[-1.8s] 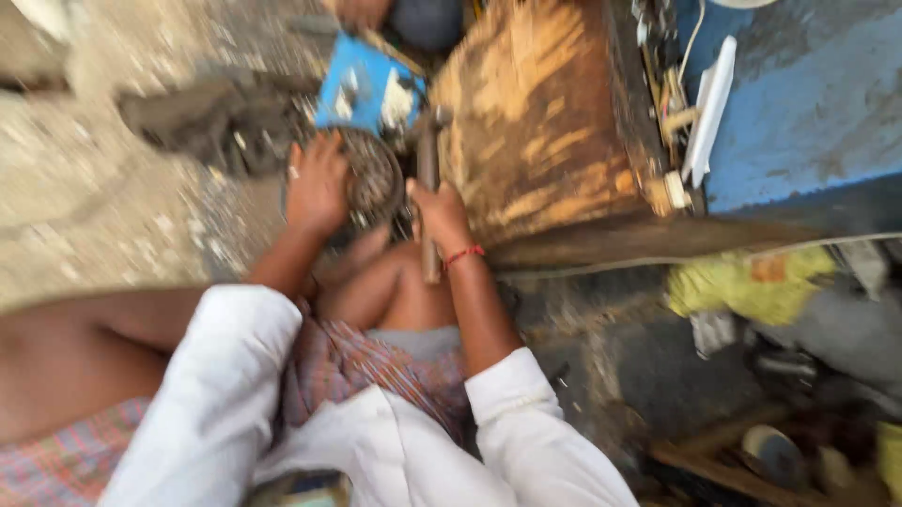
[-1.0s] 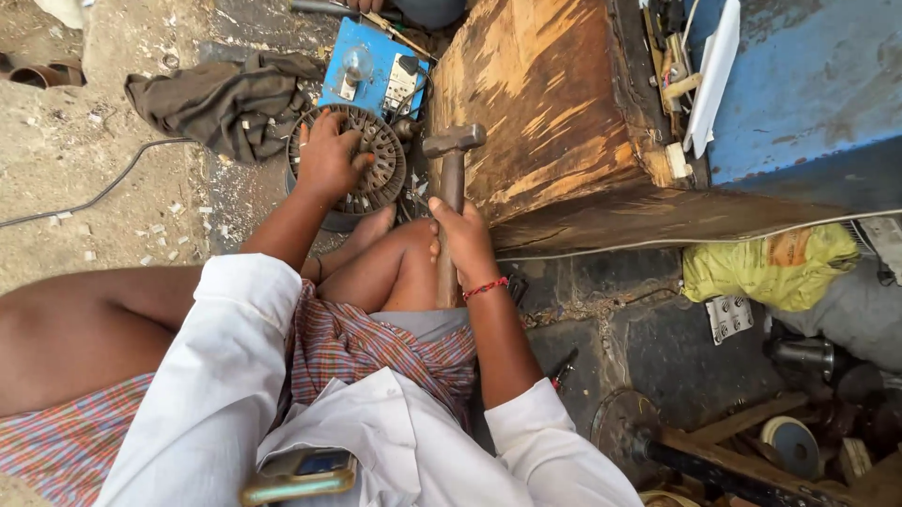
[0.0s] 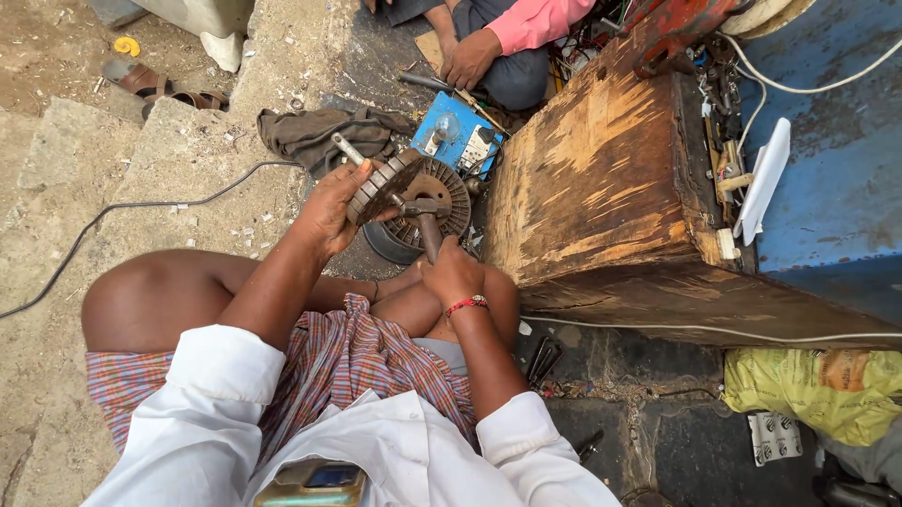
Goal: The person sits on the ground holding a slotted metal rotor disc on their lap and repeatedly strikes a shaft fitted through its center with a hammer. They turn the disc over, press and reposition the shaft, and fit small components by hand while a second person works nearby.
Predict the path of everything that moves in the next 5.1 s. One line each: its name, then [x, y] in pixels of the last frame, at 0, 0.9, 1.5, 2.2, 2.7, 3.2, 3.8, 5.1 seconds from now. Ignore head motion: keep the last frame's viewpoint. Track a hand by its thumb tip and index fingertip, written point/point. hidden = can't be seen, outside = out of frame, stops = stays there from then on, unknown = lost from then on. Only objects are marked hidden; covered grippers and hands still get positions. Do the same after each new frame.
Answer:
wooden-handled hammer: [430, 242] [444, 268] stops
slotted metal rotor disc with shaft: [383, 186] [375, 195] [402, 196] [379, 184] [381, 202] [379, 206] [366, 192] [333, 176]
left hand: [365, 162]/[384, 169] [355, 162]/[384, 169] [363, 191]/[375, 170] [350, 195]/[356, 165] [355, 210]/[353, 187] [351, 213]/[350, 186] [342, 200]/[340, 172] [303, 163]/[341, 177]
right hand: [420, 264]/[447, 250] [420, 199]/[415, 172] [431, 185]/[424, 172] [411, 194]/[408, 188] [408, 185]/[396, 178] [438, 199]/[420, 184] [419, 222]/[409, 206] [366, 224]/[373, 191]

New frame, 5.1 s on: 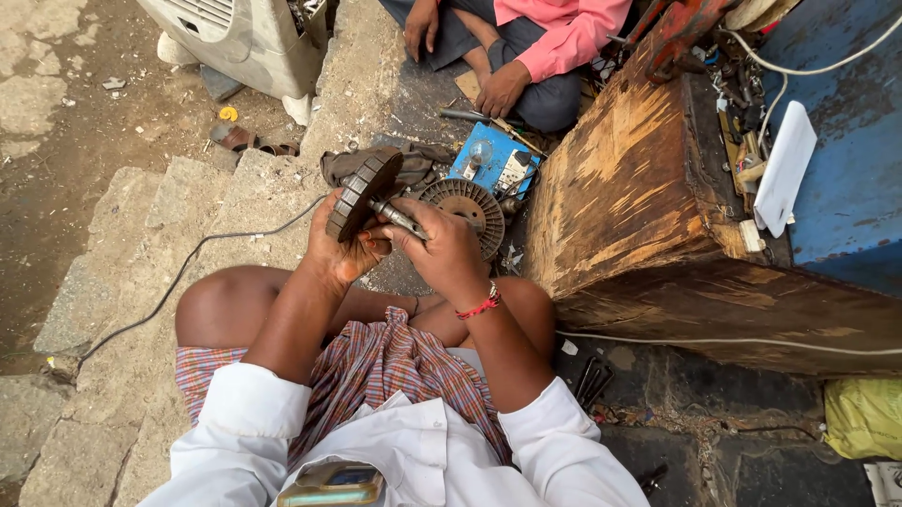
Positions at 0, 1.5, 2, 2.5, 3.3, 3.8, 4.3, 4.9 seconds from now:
slotted metal rotor disc with shaft: [364, 194] [420, 130] [435, 129] [434, 138] [440, 143] [442, 146] [450, 134] [490, 99]
left hand: [342, 186]/[374, 197] [267, 150]/[357, 137] [255, 130]/[351, 114] [400, 185]/[384, 141] [406, 188]/[391, 141] [408, 168]/[409, 155] [424, 138]/[418, 111] [309, 221]/[302, 212]
right hand: [388, 232]/[394, 204] [426, 169]/[428, 169] [442, 165]/[440, 174] [455, 166]/[441, 176] [468, 171]/[441, 186] [469, 167]/[444, 186] [472, 159]/[454, 173] [500, 119]/[484, 131]

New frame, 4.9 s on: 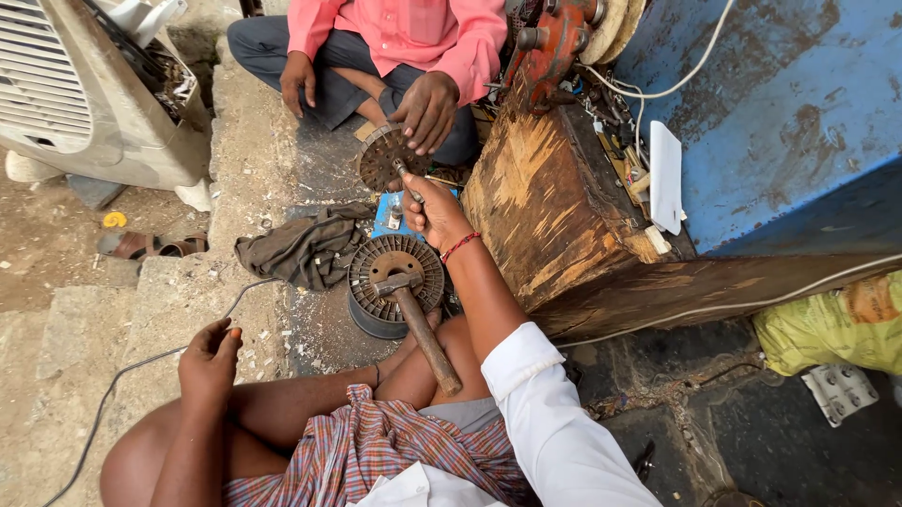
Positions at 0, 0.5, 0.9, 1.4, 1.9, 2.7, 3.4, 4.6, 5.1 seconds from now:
slotted metal rotor disc with shaft: [393, 158] [320, 149] stops
left hand: [238, 326]/[228, 318] [251, 328]/[244, 320] [258, 331]/[251, 323] [266, 334]/[258, 327] [269, 334]/[260, 326] [268, 334]/[260, 330] [265, 332]/[258, 328] [262, 340]/[246, 339] [256, 344]/[245, 343]
right hand: [408, 176]/[396, 190] [427, 115]/[402, 135] [451, 237]/[442, 239] [435, 264]/[433, 264] [436, 265]/[435, 266] [438, 268]/[436, 266] [435, 267]/[433, 269] [407, 304]/[401, 295] [410, 293]/[404, 288]

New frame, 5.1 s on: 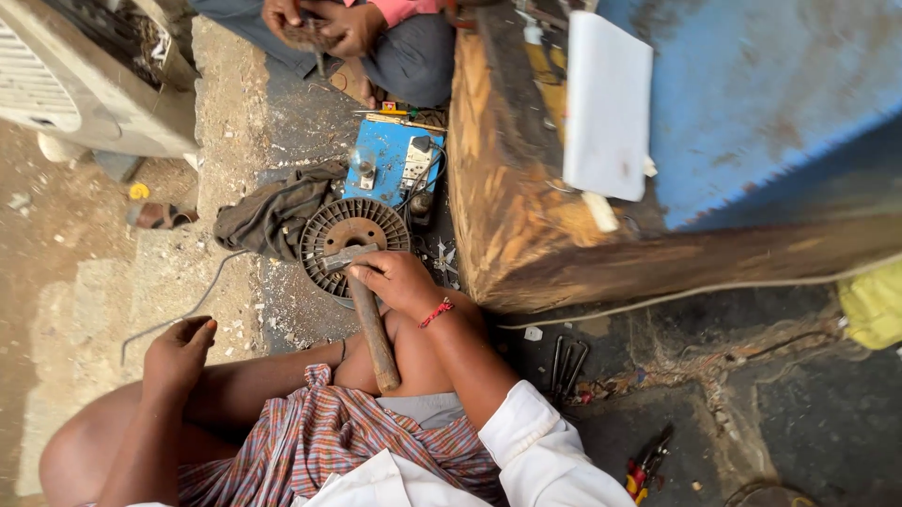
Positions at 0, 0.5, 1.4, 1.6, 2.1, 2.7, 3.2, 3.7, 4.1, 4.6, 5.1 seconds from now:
left hand: [213, 323]/[208, 321] [251, 286]/[253, 282] [273, 300]/[275, 293] [273, 299]/[276, 290] [275, 296]/[277, 290] [274, 295]/[276, 290] [276, 298]/[274, 296] [262, 295]/[263, 291] [253, 284]/[253, 282] [248, 282]/[248, 279] [256, 281]/[256, 278]
right hand: [353, 269]/[349, 263] [256, 219]/[258, 214] [275, 236]/[275, 235] [282, 234]/[280, 235] [289, 229]/[288, 230] [288, 230]/[286, 229] [274, 249]/[273, 245] [216, 302]/[213, 295] [371, 292]/[364, 285] [346, 264]/[343, 260] [348, 252]/[346, 254]

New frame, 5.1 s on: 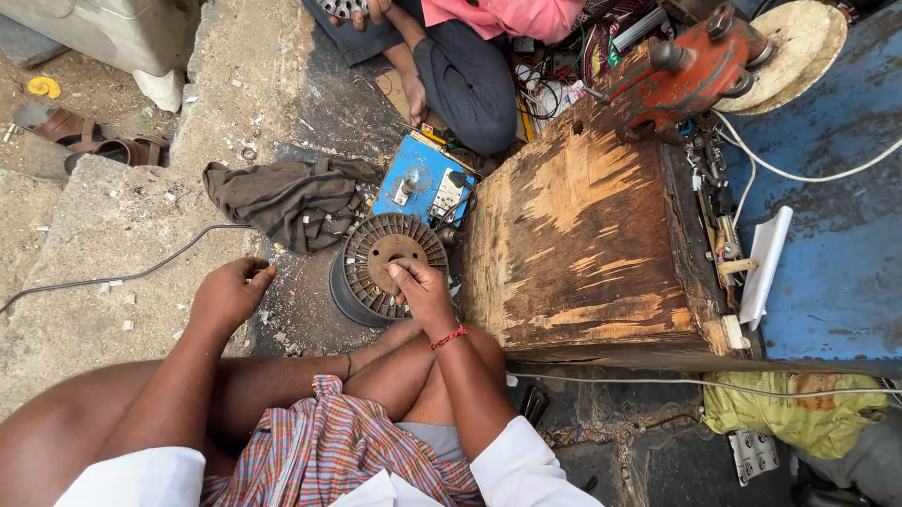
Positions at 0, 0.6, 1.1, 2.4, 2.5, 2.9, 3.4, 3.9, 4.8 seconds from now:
ribbed spool with rusty hub: [395, 265] [395, 265] [395, 265] [395, 265] [395, 265] [395, 265] [395, 265] [395, 265] [307, 294]
left hand: [275, 269]/[265, 264] [274, 274]/[263, 271] [279, 273]/[267, 268] [285, 278]/[270, 275] [285, 278]/[270, 275] [280, 278]/[268, 274] [276, 275]/[264, 270] [305, 277]/[296, 268] [269, 285]/[262, 285]
right hand: [395, 269]/[387, 269] [386, 269]/[379, 271] [388, 267]/[381, 268] [393, 266]/[385, 266] [394, 265]/[385, 265] [409, 258]/[399, 260] [451, 247]/[442, 243] [476, 249]/[478, 241] [365, 286]/[371, 274]

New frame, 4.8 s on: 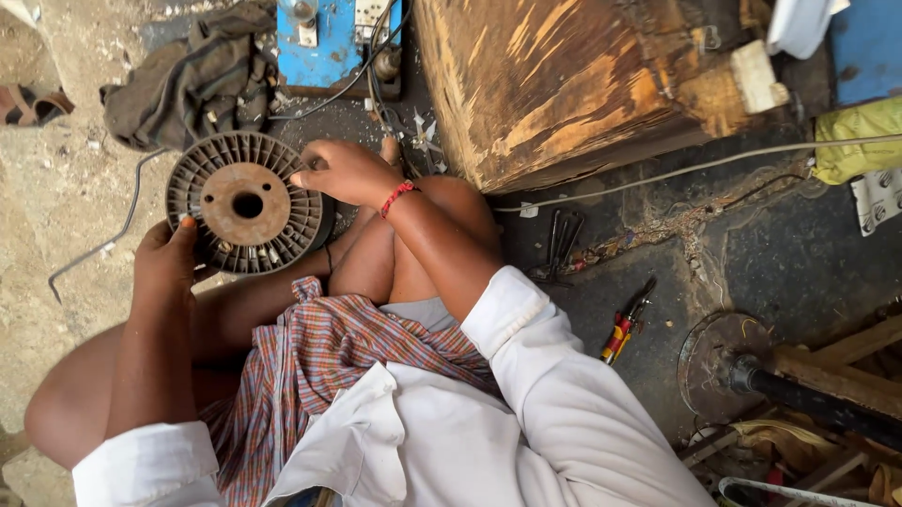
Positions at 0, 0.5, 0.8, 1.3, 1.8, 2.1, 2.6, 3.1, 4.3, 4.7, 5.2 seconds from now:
ribbed spool with rusty hub: [247, 204] [253, 203] [261, 202] [278, 204] [271, 202] stops
left hand: [192, 212]/[197, 212] [191, 208]/[178, 197] [194, 212]/[185, 196] [207, 211]/[200, 206] [201, 208]/[198, 202] [200, 207]/[202, 198] [203, 206]/[201, 196] [205, 209]/[210, 205] stops
right hand: [295, 175]/[305, 156] [394, 82]/[396, 70] [396, 79]/[396, 70] [377, 89]/[373, 82] [384, 89]/[382, 83] [420, 157]/[417, 144] [559, 210]/[555, 200] [611, 229]/[614, 219] [569, 225]/[568, 218] stops

